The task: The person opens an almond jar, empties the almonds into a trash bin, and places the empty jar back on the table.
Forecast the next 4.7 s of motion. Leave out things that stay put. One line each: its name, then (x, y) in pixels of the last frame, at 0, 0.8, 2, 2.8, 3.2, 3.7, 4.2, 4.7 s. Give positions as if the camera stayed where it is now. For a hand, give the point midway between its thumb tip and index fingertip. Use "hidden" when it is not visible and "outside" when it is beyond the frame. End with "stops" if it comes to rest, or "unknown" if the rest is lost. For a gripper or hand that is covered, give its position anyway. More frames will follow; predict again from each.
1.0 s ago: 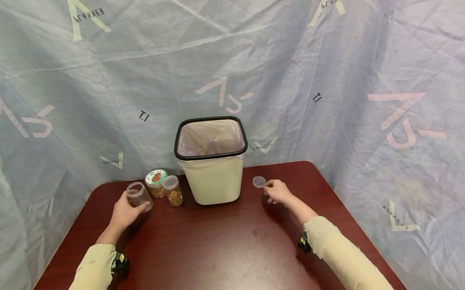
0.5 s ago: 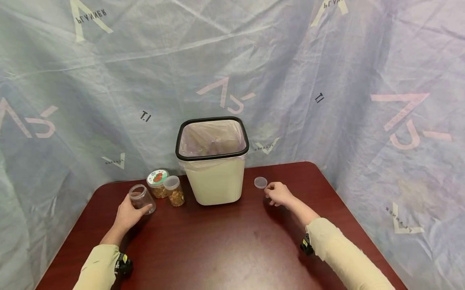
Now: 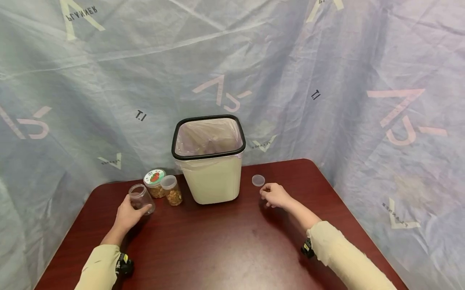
tall clear almond jar: (171, 191) (171, 191) (171, 191) (171, 188) (172, 189) (168, 193) (169, 198) (173, 203)
translucent round plastic lid: (169, 181) (169, 181) (169, 181) (169, 181) (169, 182) (165, 186) (167, 189) (173, 195)
left hand: (144, 201) (129, 200) (171, 198) (174, 193) (175, 194) (171, 198) (172, 202) (175, 207)
right hand: (261, 192) (245, 198) (217, 211) (217, 212) (217, 211) (218, 212) (222, 212) (224, 210)

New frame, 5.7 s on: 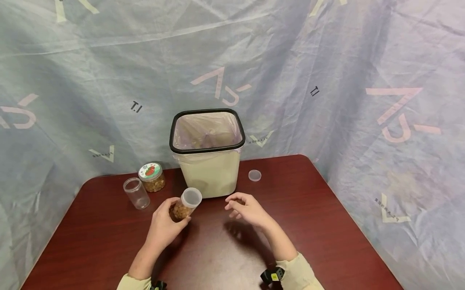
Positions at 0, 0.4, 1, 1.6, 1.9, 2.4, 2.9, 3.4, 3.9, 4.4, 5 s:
tall clear almond jar: (186, 205) (196, 202) (204, 206) (212, 207) (217, 204) (215, 203) (215, 207) (216, 209) stops
translucent round plastic lid: (192, 197) (204, 196) (216, 199) (226, 201) (231, 197) (231, 197) (231, 202) (232, 204) (233, 203) (232, 207) (236, 203)
left hand: (185, 210) (194, 208) (201, 209) (209, 209) (213, 207) (210, 207) (210, 211) (211, 214) (211, 216) (211, 216) (215, 214)
right hand: (228, 203) (229, 200) (226, 198) (223, 201) (226, 197) (226, 197) (225, 203) (227, 199) (231, 201) (227, 209) (236, 196)

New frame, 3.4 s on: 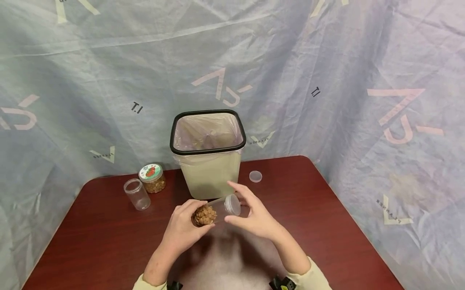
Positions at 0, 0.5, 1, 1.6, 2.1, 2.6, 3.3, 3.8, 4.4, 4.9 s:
right hand: (227, 201) (232, 202) (228, 210) (237, 197) (230, 206) (231, 212) (231, 204) (228, 212) (229, 205) (230, 209)

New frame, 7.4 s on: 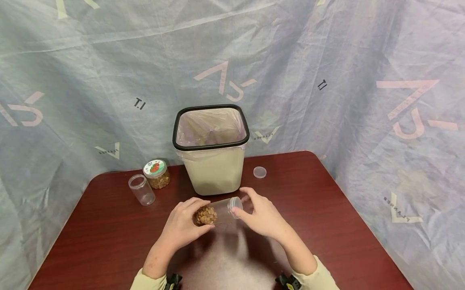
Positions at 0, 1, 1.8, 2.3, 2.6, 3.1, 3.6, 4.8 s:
translucent round plastic lid: (235, 206) (241, 208) (247, 205) (253, 199) (261, 193) (268, 180) (272, 172) (273, 169)
right hand: (235, 200) (240, 209) (244, 205) (252, 198) (260, 193) (269, 181) (274, 172) (275, 170)

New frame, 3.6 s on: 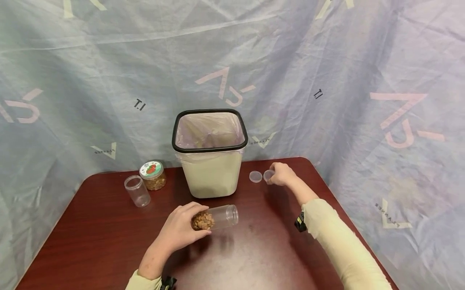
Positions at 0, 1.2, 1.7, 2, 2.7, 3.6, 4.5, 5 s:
right hand: (270, 176) (272, 174) (269, 177) (269, 177) (269, 178) (264, 142) (243, 125) (243, 127)

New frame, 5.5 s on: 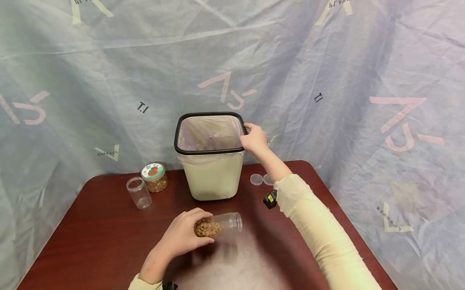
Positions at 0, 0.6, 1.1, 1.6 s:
tall clear almond jar: (218, 226) (208, 208) (196, 183) (188, 148)
left hand: (214, 229) (202, 211) (190, 185) (179, 152)

